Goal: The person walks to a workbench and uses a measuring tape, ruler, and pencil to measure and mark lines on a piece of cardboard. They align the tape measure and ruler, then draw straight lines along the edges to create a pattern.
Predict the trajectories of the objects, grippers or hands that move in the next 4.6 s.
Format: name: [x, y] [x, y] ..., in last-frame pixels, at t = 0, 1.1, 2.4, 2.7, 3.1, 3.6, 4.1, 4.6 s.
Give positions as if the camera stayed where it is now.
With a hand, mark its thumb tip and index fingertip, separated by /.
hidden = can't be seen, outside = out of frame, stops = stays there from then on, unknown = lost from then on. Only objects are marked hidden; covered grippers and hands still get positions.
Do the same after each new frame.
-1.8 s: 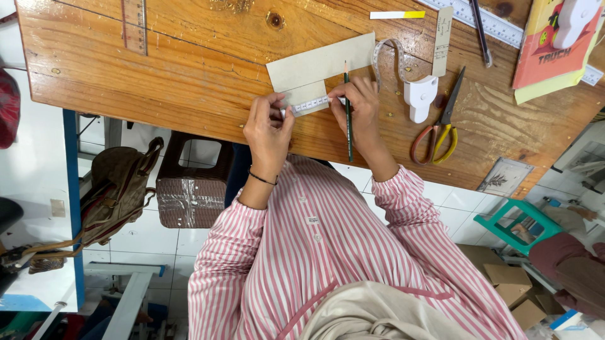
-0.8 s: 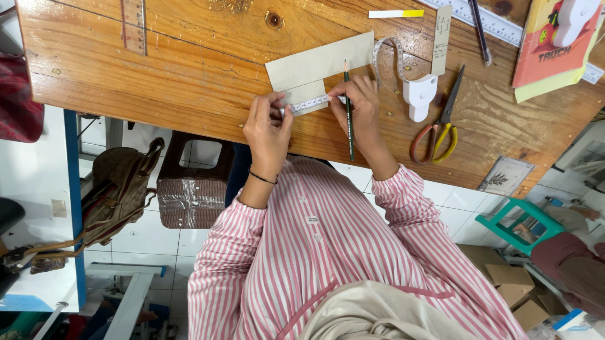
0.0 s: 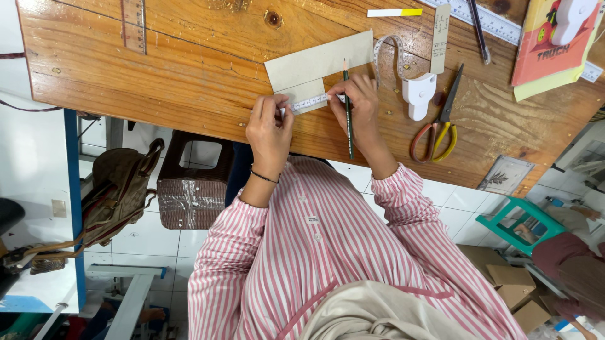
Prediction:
green pencil: [348, 109] [346, 110] [338, 89] [338, 88] [338, 88] [338, 89] [355, 100] [379, 110]
left hand: [289, 106]/[284, 100] [293, 135]/[293, 108] [298, 139]/[296, 121] [300, 137]/[296, 121] [300, 137]/[297, 121] [299, 137]/[297, 121] [296, 136]/[295, 109] [217, 76]/[202, 63]
right hand: [331, 95]/[332, 93] [329, 94]/[333, 92] [305, 99]/[308, 98] [304, 100]/[307, 98] [304, 100]/[307, 98] [305, 99]/[307, 97] [317, 85]/[313, 84] [381, 76]/[375, 68]

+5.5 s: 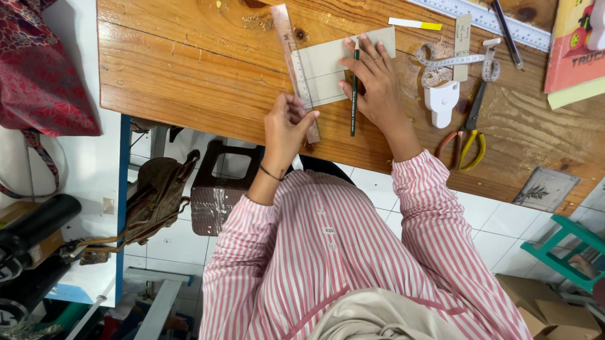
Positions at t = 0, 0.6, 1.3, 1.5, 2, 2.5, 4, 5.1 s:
green pencil: [354, 88] [355, 86] [355, 84] [354, 83] [406, 72] stops
short clear plastic ruler: [295, 73] [300, 64] [290, 55] [291, 53] [312, 50] [333, 57] [299, 57] [296, 52]
dark purple pen-shaped tool: [508, 32] [508, 32] [508, 32] [508, 32] [508, 32] [527, 31] hidden [349, 107]
left hand: [318, 109]/[302, 101] [313, 124]/[307, 69] [317, 120]/[305, 71] stops
right hand: [339, 81]/[344, 65] [337, 81]/[343, 65] [338, 83]/[343, 66] [337, 83]/[343, 65] [404, 73]/[386, 59] [525, 42]/[534, 47] [562, 96]/[581, 82] [334, 100]/[339, 92]

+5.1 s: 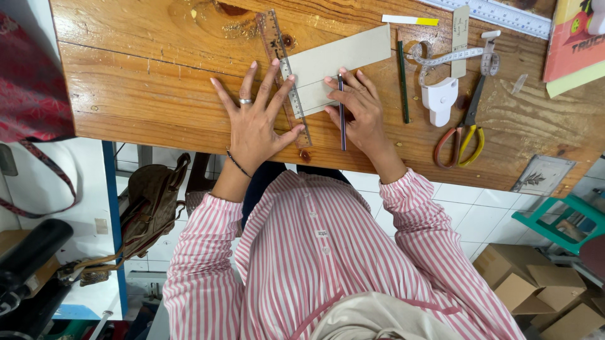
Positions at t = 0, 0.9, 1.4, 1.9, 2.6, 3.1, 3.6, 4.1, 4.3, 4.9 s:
left hand: [307, 128]/[294, 78] [309, 127]/[294, 79] [308, 128]/[295, 79] [307, 129]/[295, 78] [308, 128]/[295, 78] [310, 128]/[295, 79] [309, 128]/[295, 78] [311, 128]/[294, 79] [311, 126]/[292, 85] [307, 129]/[292, 91]

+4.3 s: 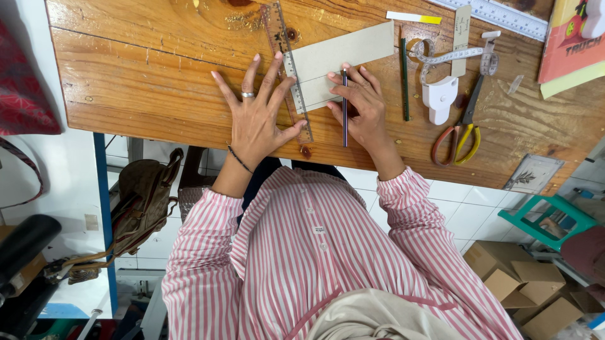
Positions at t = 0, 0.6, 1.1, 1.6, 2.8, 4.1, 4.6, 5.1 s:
dark purple pen-shaped tool: [345, 107] [355, 111] [342, 100] [346, 97] [363, 77] [341, 97] [340, 98] [331, 109]
right hand: [327, 101]/[333, 91] [328, 100]/[319, 94] [316, 91]/[317, 89] [319, 89]/[321, 87] [336, 74]/[338, 76] [315, 90]/[317, 89] [314, 90]/[316, 88] [309, 96]/[313, 93]

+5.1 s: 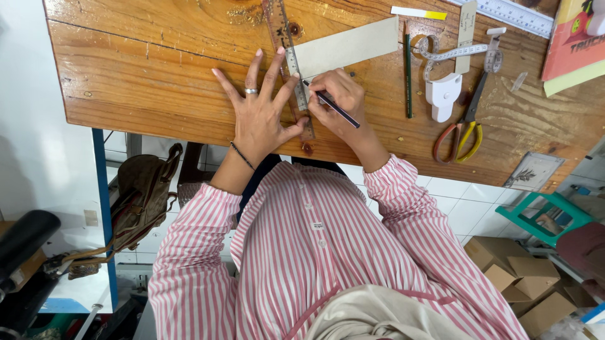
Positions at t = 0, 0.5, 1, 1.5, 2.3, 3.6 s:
dark purple pen-shaped tool: [334, 105] [334, 122] [336, 127] [338, 128] [334, 105] [341, 118]
right hand: [311, 92]/[316, 89] [315, 111]/[319, 108] [316, 115]/[320, 113] [316, 116]/[321, 114] [310, 92]/[315, 90] [317, 110]/[324, 108]

